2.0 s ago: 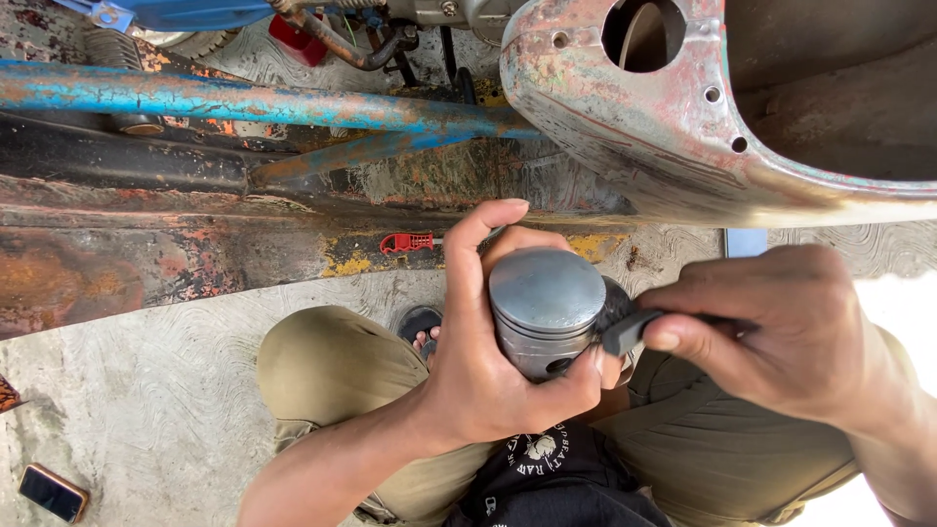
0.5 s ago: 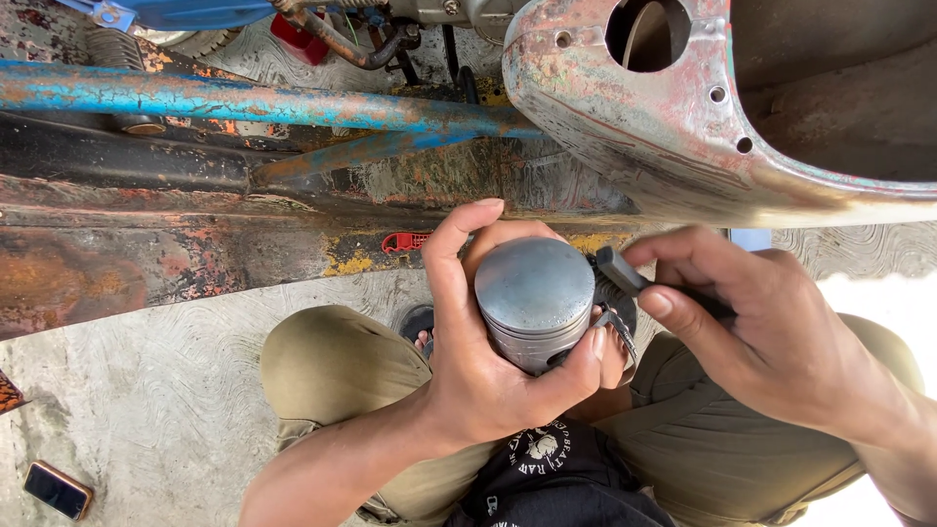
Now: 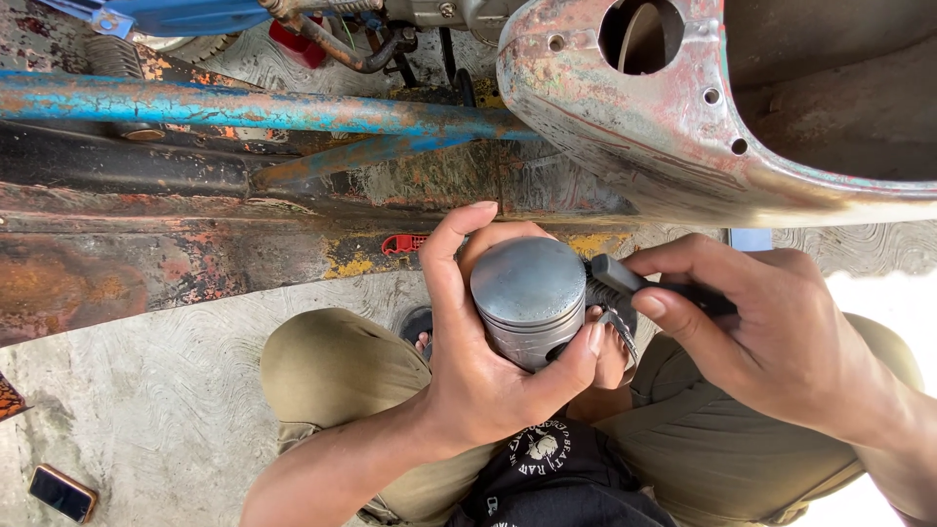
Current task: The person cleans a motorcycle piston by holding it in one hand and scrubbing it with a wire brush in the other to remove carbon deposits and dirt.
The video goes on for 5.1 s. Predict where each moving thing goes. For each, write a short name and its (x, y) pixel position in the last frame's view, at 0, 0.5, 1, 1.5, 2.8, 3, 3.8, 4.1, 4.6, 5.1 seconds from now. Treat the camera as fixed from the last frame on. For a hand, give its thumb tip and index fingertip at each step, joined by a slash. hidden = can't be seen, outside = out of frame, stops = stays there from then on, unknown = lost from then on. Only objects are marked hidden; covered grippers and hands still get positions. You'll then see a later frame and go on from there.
silver motorcycle piston: (529, 302) (528, 298) (540, 305) (546, 307) (554, 304) (550, 302) (555, 304) (553, 302) (553, 297) (561, 296)
black-handled wire brush: (654, 288) (651, 297) (665, 284) (661, 310) (645, 320) (651, 308) (650, 323) (646, 328) (667, 297) (671, 295)
left hand: (591, 330)/(490, 213) (591, 327)/(493, 210) (598, 335)/(507, 210) (607, 344)/(517, 212) (611, 352)/(524, 212) (600, 339)/(520, 209) (607, 350)/(530, 211) (615, 352)/(527, 208) (605, 333)/(522, 202) (615, 335)/(551, 214)
right hand: (648, 300)/(638, 271) (650, 315)/(639, 287) (658, 301)/(646, 273) (654, 328)/(642, 285) (637, 343)/(627, 294) (639, 331)/(627, 286) (649, 342)/(634, 294) (641, 349)/(630, 302) (659, 315)/(652, 270) (667, 314)/(654, 276)

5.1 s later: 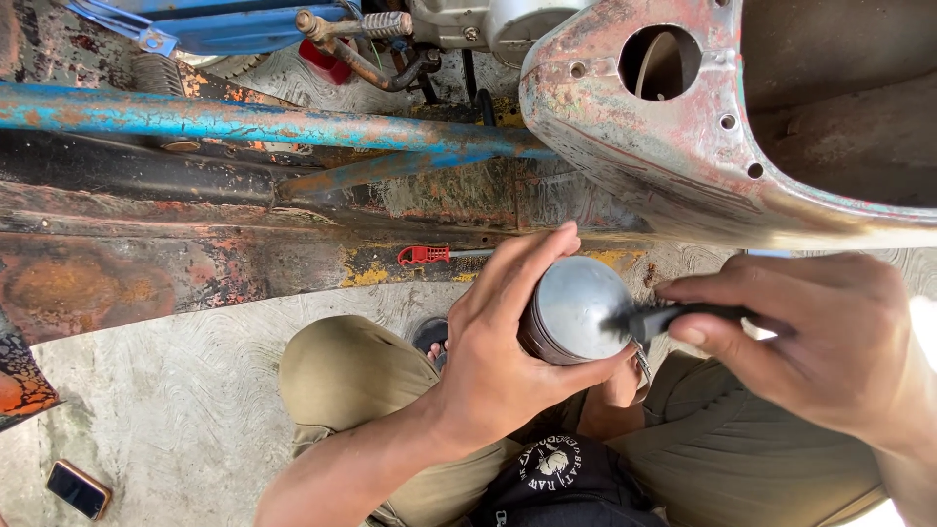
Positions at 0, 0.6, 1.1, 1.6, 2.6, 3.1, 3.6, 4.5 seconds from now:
silver motorcycle piston: (577, 310) (581, 321) (603, 336) (591, 326) (557, 339) (550, 333) (550, 337) (562, 342)
black-handled wire brush: (685, 313) (679, 318) (676, 354) (686, 347) (669, 332) (640, 377) (648, 361) (661, 356)
left hand: (629, 350)/(569, 231) (623, 334)/(591, 265) (642, 368)/(615, 280) (637, 390)/(594, 268) (586, 325)/(582, 268) (578, 311)/(575, 268) (576, 314)/(576, 275) (586, 333)/(559, 254)
right hand: (682, 331)/(669, 294) (669, 342)/(665, 299) (661, 384)/(656, 339) (668, 379)/(663, 338) (659, 359)/(658, 317) (626, 407)/(626, 361) (639, 393)/(631, 350) (651, 392)/(649, 343)

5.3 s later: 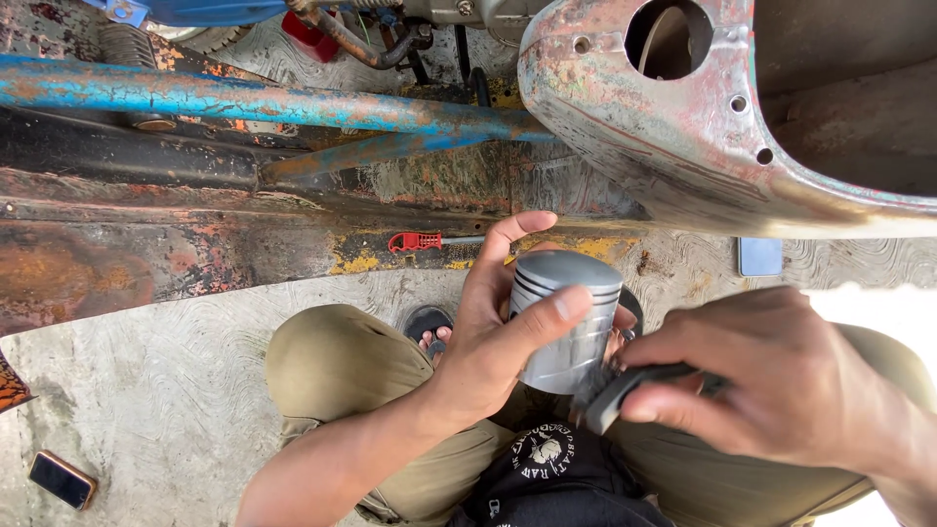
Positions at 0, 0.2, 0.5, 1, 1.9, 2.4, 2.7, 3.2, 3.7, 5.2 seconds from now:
silver motorcycle piston: (565, 322) (562, 320) (557, 316) (549, 314) (559, 310) (545, 330) stops
black-handled wire brush: (638, 381) (677, 303) (673, 330) (658, 304) (648, 345) (647, 333) (638, 348) (636, 352) (634, 349) (650, 332)
left hand: (578, 302)/(560, 231) (550, 273)/(564, 236) (553, 274)/(569, 238) (543, 268)/(552, 238) (560, 280)/(558, 228) (566, 301)/(564, 237) (560, 295)/(563, 236) (564, 299)/(571, 241) (565, 293)/(569, 236) (561, 290)/(577, 233)
right hand: (632, 414)/(630, 363) (667, 321)/(666, 288) (664, 358)/(636, 284) (658, 311)/(657, 292) (650, 359)/(640, 332) (647, 348)/(642, 321) (638, 362)/(628, 335) (642, 367)/(632, 333) (639, 363)/(627, 329) (653, 346)/(638, 314)

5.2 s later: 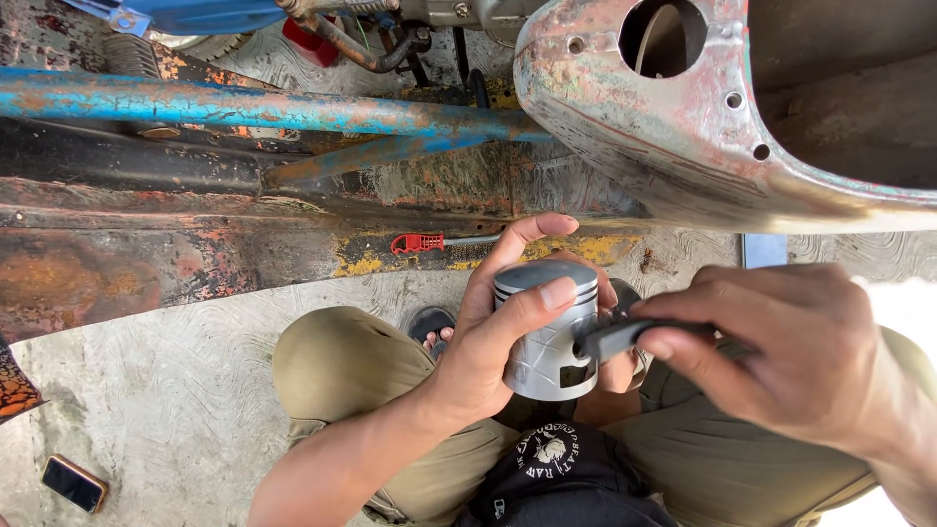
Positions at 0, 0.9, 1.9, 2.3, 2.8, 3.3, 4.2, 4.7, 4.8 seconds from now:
black-handled wire brush: (649, 329) (655, 317) (652, 322) (630, 363) (638, 341) (658, 313) (646, 345) (649, 338) (627, 387)
left hand: (558, 289)/(575, 232) (562, 290)/(563, 232) (559, 283)/(569, 232) (563, 283)/(560, 228) (578, 294)/(568, 236) (567, 292)/(564, 229) (559, 291)/(565, 230) (557, 291)/(564, 229) (565, 297)/(569, 234)
right hand: (652, 344)/(637, 312) (656, 331)/(646, 300) (658, 339)/(644, 306) (635, 383)/(623, 343) (641, 364)/(625, 326) (660, 329)/(646, 300) (646, 368)/(630, 332) (648, 353)/(634, 322) (632, 407)/(615, 364)

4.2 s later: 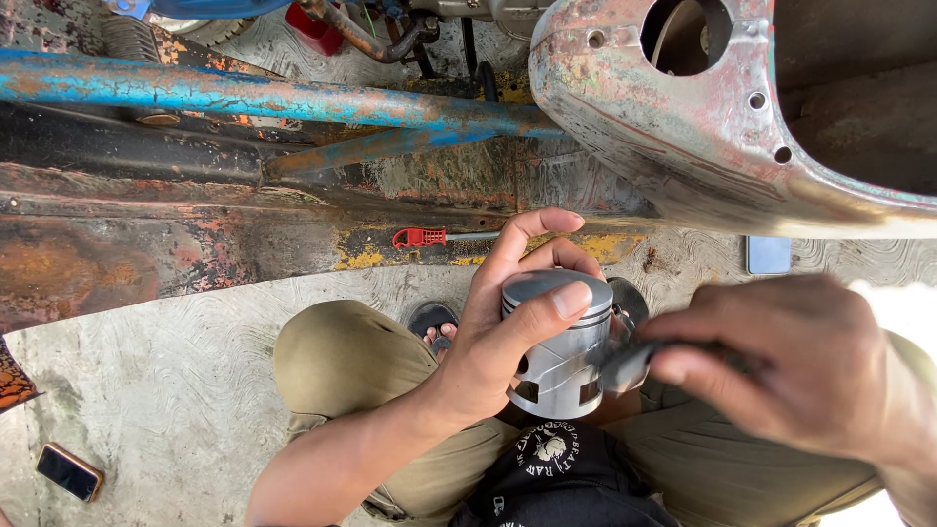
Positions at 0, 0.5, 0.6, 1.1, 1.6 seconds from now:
black-handled wire brush: (659, 351) (662, 344) (639, 394) (671, 316) (642, 383)
right hand: (659, 375)/(642, 337) (661, 360)/(646, 327) (644, 415)/(627, 369) (676, 326)/(673, 305) (648, 407)/(636, 365)

